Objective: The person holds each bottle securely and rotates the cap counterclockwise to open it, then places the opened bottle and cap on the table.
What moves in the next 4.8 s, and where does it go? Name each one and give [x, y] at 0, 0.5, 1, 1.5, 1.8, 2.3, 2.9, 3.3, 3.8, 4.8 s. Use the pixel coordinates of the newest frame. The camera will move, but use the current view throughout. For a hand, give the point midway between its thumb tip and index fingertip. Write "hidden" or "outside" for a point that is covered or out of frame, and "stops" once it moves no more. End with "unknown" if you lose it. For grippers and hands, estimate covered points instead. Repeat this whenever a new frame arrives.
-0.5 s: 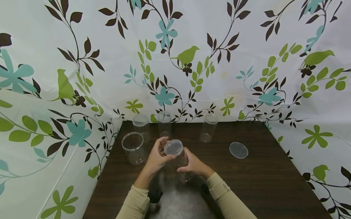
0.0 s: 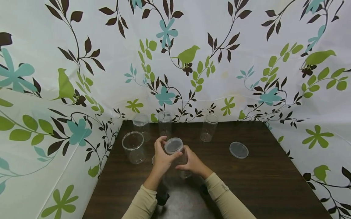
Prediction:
clear plastic bottle: [180, 160] [180, 164] [180, 162] [180, 159] [181, 162] [179, 162] [180, 161] [180, 161] [187, 153] [190, 131]
round translucent screw cap: [174, 145] [173, 149] [175, 147] [174, 145] [176, 146] [174, 146] [173, 145] [170, 142] [165, 147] [177, 162]
left hand: [173, 146] [167, 145] [172, 146] [170, 145] [165, 144] [170, 146] [172, 146] [168, 144] [161, 148] [172, 163]
right hand: [175, 159] [175, 162] [175, 161] [175, 159] [176, 160] [175, 160] [175, 160] [176, 161] [183, 153] [188, 131]

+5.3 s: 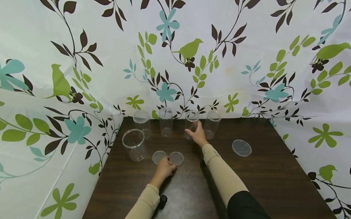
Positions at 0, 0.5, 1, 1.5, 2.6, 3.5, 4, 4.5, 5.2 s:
tall clear plastic bottle: [166, 122] [166, 122] [166, 122] [166, 122] [170, 120] [181, 149] [178, 152] [179, 161] [178, 152]
round translucent screw cap: [166, 112] [166, 112] [166, 112] [166, 112] [171, 110] [190, 135] [189, 138] [186, 139] [186, 136]
left hand: [171, 163] [173, 165] [173, 166] [163, 140] [168, 119] [180, 151] [180, 155] [183, 161] [179, 154]
right hand: [189, 126] [190, 126] [191, 126] [190, 128] [192, 131] [186, 134] [184, 137] stops

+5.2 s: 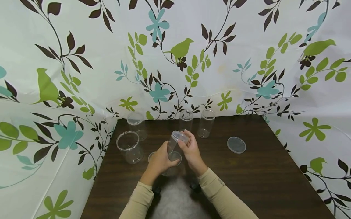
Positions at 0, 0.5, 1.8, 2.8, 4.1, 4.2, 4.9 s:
tall clear plastic bottle: [173, 153] [174, 155] [169, 155] [169, 156] stops
round translucent screw cap: [180, 136] [180, 138] [176, 136] [172, 135] stops

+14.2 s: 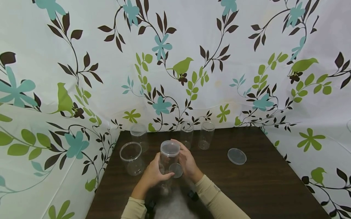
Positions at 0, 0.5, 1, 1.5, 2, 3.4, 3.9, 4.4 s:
tall clear plastic bottle: [167, 168] [165, 168] [166, 168] [166, 168] [164, 167] [164, 144] [164, 139] [165, 138]
round translucent screw cap: [170, 147] [168, 147] [169, 147] [172, 146] [191, 141] [197, 168] stops
left hand: [168, 166] [166, 166] [166, 165] [167, 166] [165, 166] [161, 144] [161, 140] [161, 140]
right hand: [173, 147] [175, 144] [169, 149] [172, 145] [190, 139] [193, 169] stops

